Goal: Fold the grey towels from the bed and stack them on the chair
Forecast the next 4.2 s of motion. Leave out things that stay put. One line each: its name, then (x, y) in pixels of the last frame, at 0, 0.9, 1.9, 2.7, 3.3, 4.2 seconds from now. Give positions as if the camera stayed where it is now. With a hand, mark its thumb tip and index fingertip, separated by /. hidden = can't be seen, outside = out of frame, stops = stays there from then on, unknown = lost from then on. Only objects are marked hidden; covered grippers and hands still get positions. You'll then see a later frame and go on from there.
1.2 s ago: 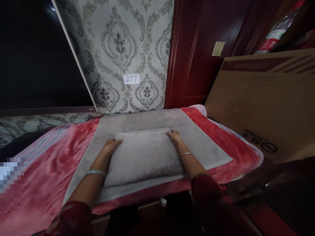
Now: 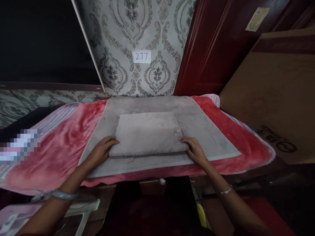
left hand: (110, 148)/(118, 144) (151, 135)/(148, 125) (170, 144)/(167, 134) (125, 137)/(126, 131) (152, 124)/(150, 118) (134, 133)/(131, 124)
right hand: (190, 149)/(182, 142) (162, 130)/(162, 122) (171, 132)/(166, 128) (171, 129)/(166, 125) (157, 123)/(158, 117) (160, 131)/(162, 122)

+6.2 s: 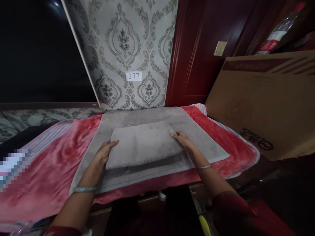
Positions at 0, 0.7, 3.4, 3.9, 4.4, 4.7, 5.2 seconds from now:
folded grey towel: (144, 144) (155, 151) (176, 144) outside hidden hidden hidden
left hand: (120, 141)/(120, 139) (143, 160)/(141, 156) unknown
right hand: (170, 135)/(169, 135) (195, 143)/(195, 140) (190, 160)/(185, 153) outside unknown

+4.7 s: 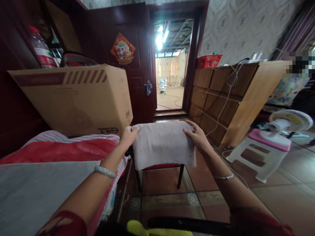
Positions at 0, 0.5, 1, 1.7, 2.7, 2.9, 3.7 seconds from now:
folded grey towel: (164, 144) (164, 142) (165, 141) (161, 136) (155, 154) (155, 154) hidden
left hand: (139, 127)/(136, 134) (139, 126)/(134, 129) (153, 142)/(150, 124) (151, 142)/(150, 127) outside unknown
right hand: (182, 129)/(185, 122) (185, 130)/(186, 122) (183, 130)/(186, 119) (170, 138)/(167, 123) (155, 153)/(147, 138) (106, 207)/(98, 197) outside

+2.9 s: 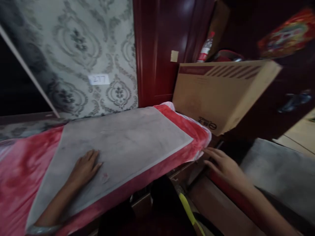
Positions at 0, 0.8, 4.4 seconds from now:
left hand: (100, 161)/(99, 151) (74, 183)/(70, 174) (85, 143)/(84, 139)
right hand: (206, 160)/(200, 151) (151, 151)/(149, 145) (154, 129)/(153, 126)

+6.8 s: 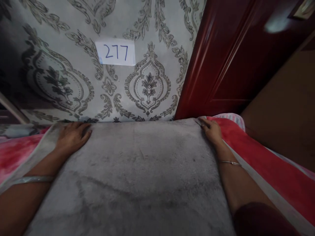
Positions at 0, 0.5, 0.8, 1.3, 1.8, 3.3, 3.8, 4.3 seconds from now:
grey towel with pink emblem: (138, 187) (138, 186) (148, 190) stops
left hand: (90, 131)/(89, 125) (88, 130)/(86, 126) (110, 138)/(113, 126) (89, 135)/(84, 127) (126, 149)/(129, 137) (66, 217)/(74, 185) outside unknown
right hand: (202, 124)/(199, 119) (202, 125)/(205, 118) (178, 128)/(176, 119) (192, 130)/(195, 124) (156, 145)/(152, 133) (209, 183)/(204, 165) outside/(264, 208) outside

